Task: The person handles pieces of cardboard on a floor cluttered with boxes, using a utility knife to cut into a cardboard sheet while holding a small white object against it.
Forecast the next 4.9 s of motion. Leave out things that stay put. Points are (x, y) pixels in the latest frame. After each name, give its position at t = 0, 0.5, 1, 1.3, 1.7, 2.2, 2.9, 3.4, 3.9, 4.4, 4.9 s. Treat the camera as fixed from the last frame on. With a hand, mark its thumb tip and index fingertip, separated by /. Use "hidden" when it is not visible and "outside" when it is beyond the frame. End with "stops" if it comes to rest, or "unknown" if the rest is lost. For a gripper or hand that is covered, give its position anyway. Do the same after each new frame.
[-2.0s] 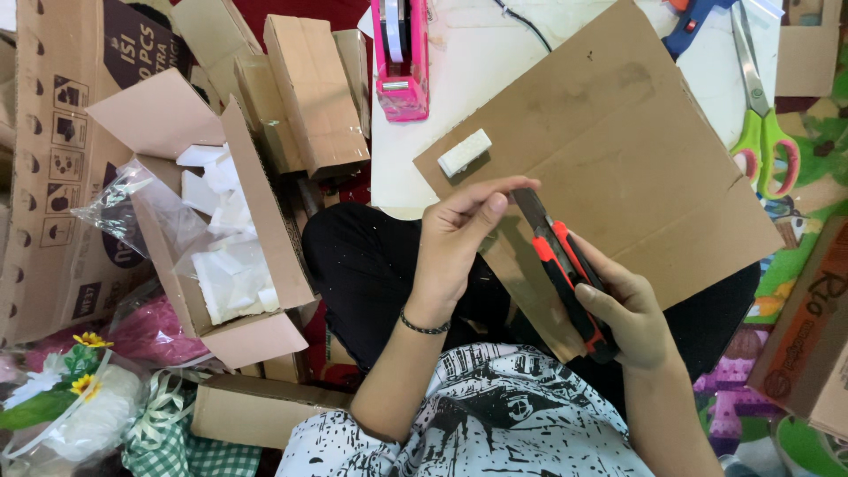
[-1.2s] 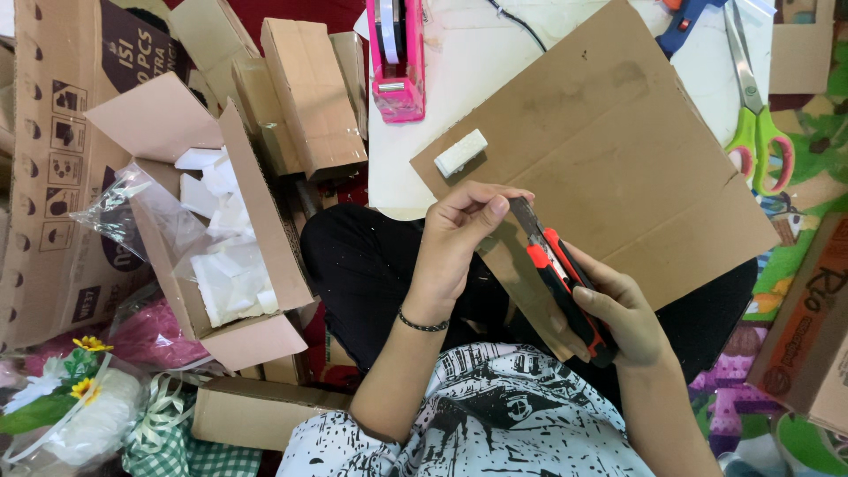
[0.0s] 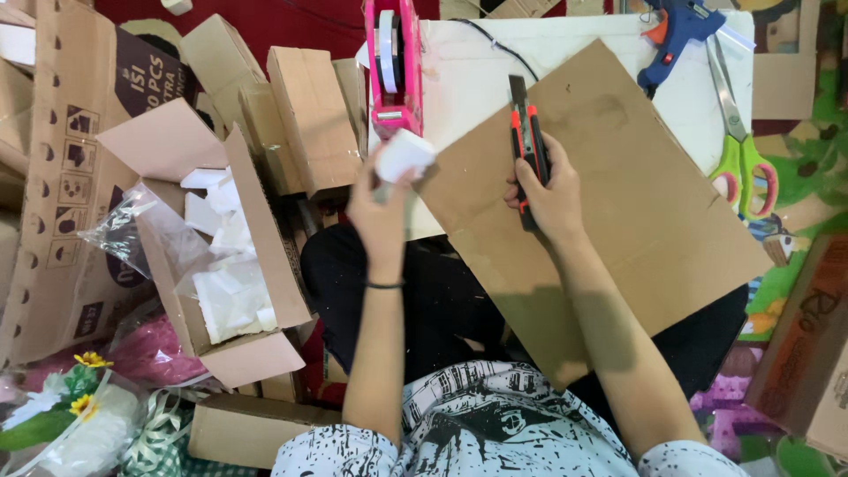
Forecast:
orange and black utility knife: (527, 154) (525, 147) (525, 149) (513, 153) (481, 176) (473, 180) (478, 185) (486, 202) (484, 213) (499, 247) (530, 282)
small white foam block: (404, 156) (409, 154) (429, 154) (432, 153) (436, 148) (430, 148) (426, 149) (422, 155) stops
left hand: (419, 174)/(382, 148) (416, 165)/(375, 140) (434, 165)/(405, 152) (435, 166)/(408, 147) (438, 164)/(409, 147) (436, 164)/(409, 149) stops
right hand: (519, 162)/(532, 133) (519, 156)/(528, 130) (519, 158)/(528, 132) (507, 183)/(518, 158) (495, 209)/(482, 162) (480, 196)/(471, 157) (483, 207)/(465, 162) (481, 225)/(469, 177) (493, 246)/(466, 187) (517, 280)/(474, 224) (539, 311)/(507, 258)

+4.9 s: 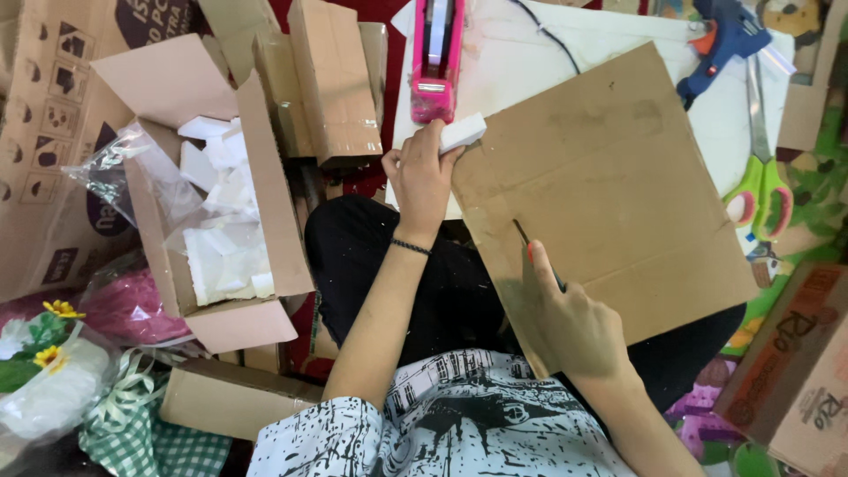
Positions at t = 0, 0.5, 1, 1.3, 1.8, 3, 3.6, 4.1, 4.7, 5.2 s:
orange and black utility knife: (553, 274) (531, 233) (538, 242) (542, 254) (544, 270) (542, 253) (549, 270) (558, 293) (564, 316) (613, 337)
right hand: (557, 304)/(533, 248) (531, 254)/(525, 204) (539, 269)/(518, 215) (551, 284)/(524, 228) (559, 297)/(538, 243) (541, 278)/(527, 225) (551, 297)/(537, 244) (576, 330)/(546, 267) (580, 356)/(552, 288) (562, 380)/(552, 327)

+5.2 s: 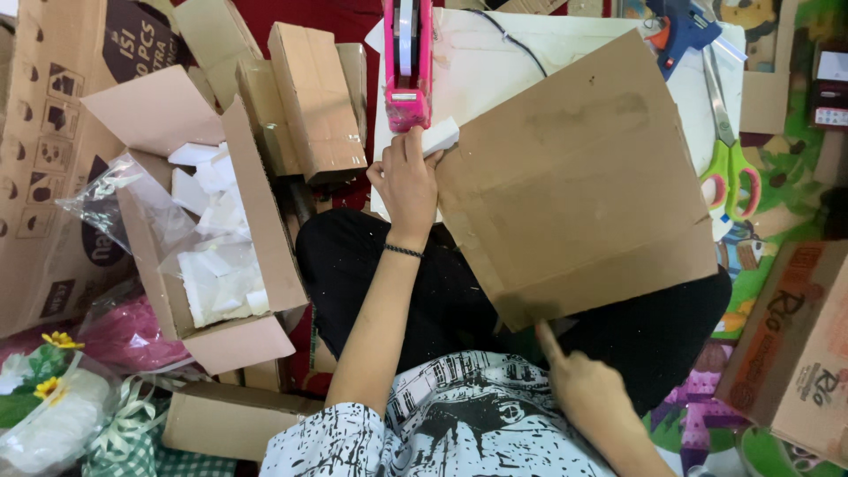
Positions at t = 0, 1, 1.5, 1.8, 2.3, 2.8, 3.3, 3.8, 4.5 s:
orange and black utility knife: (602, 329) (724, 370) (678, 252) (598, 138) (599, 151) stops
small white foam block: (439, 135) (439, 140) (435, 137) (437, 140) (444, 139) (476, 119) (457, 128) stops
left hand: (434, 151)/(420, 133) (442, 151)/(426, 130) (439, 151)/(425, 130) (444, 154)/(424, 127) (447, 157)/(435, 113) (443, 195)/(398, 157) (432, 195)/(387, 162) (464, 158)/(425, 110) (472, 140)/(433, 90)
right hand: (555, 375)/(542, 324) (728, 410)/(715, 324) (668, 289)/(698, 238) (588, 156)/(622, 139) (460, 148)/(440, 111) (490, 130)/(483, 104) (472, 136)/(463, 111) stops

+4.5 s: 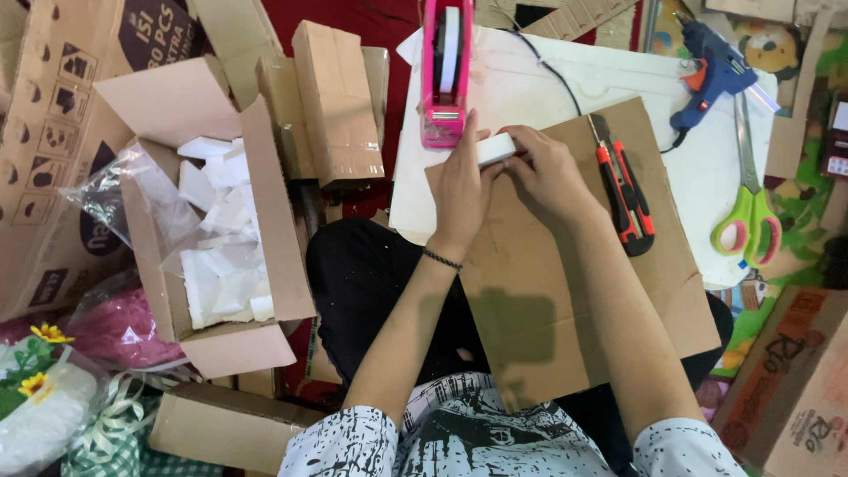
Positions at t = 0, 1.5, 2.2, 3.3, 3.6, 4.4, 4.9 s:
orange and black utility knife: (621, 187) (513, 187) (515, 188) (539, 240) (546, 257) (716, 273) (704, 202)
left hand: (505, 165)/(474, 112) (515, 158)/(493, 127) (516, 155)/(498, 136) (504, 161)/(494, 138) (506, 161)/(495, 138) stops
right hand: (501, 163)/(500, 137) (541, 214)/(545, 160) (534, 212)/(529, 158) (558, 262)/(547, 210) (561, 287)/(551, 231) (705, 300)/(777, 260) (714, 226)/(753, 203)

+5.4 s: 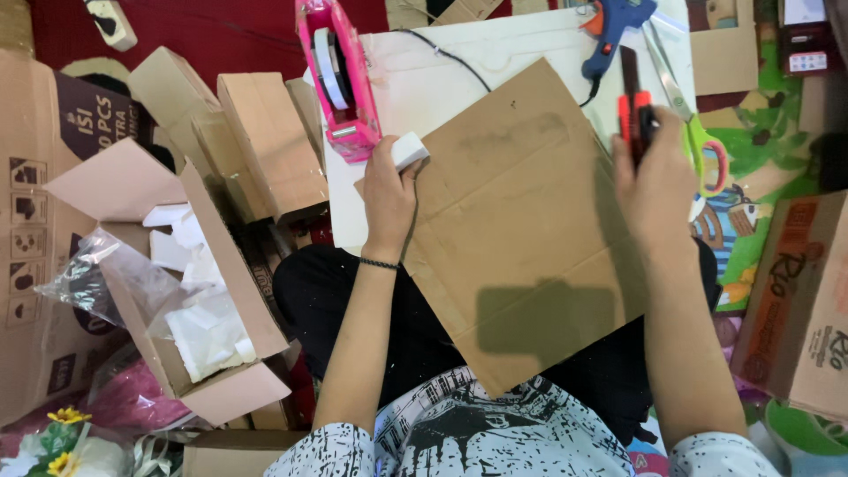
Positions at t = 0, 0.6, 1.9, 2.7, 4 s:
orange and black utility knife: (636, 126) (445, 180) (477, 226) (488, 253) (505, 272)
right hand: (614, 144)/(649, 115) (461, 203)/(444, 159) (493, 257)/(475, 204) (487, 274)/(486, 223) (522, 305)/(490, 251)

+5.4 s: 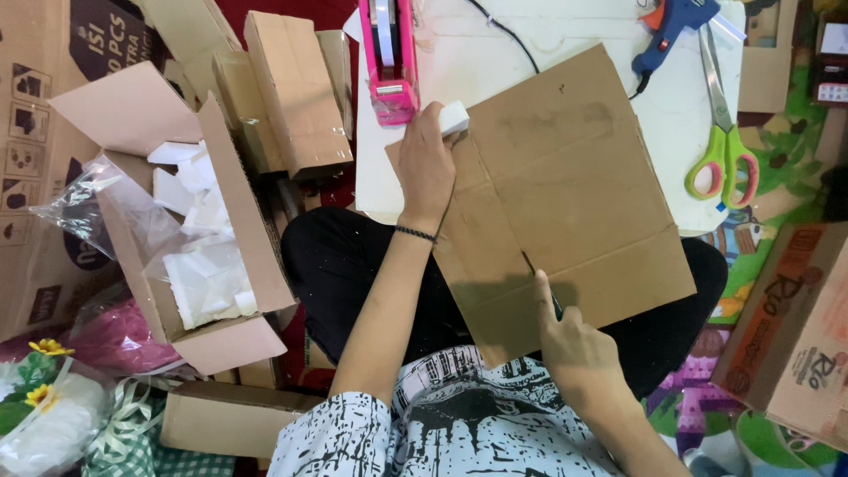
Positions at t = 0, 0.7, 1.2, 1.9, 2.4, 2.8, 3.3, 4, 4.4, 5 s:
orange and black utility knife: (553, 302) (565, 325) (624, 378) (665, 204) (645, 203) (643, 199) (641, 199) (572, 184) (524, 157) (519, 157)
small white foam block: (452, 118) (453, 118) (454, 120) (492, 97) (493, 90) (492, 92) (494, 92) (468, 110) stops
flat brown cardboard sheet: (543, 205) (543, 205) (543, 205) (544, 212) (544, 208) (544, 206) (543, 206) (519, 220) stops
left hand: (448, 133)/(441, 107) (449, 132)/(441, 109) (449, 136)/(445, 110) (462, 96)/(491, 48) (493, 107)/(482, 85) (490, 107)/(483, 89) (494, 109)/(483, 91) (463, 133)/(456, 106) (469, 127)/(459, 83) (472, 127)/(470, 86)
right hand: (575, 341)/(544, 278) (576, 361)/(554, 297) (621, 406)/(618, 356) (651, 220)/(681, 186) (633, 220)/(660, 188) (632, 218)/(657, 187) (630, 219)/(655, 185) (549, 205)/(576, 147) (527, 190)/(531, 144) (526, 196)/(511, 141)

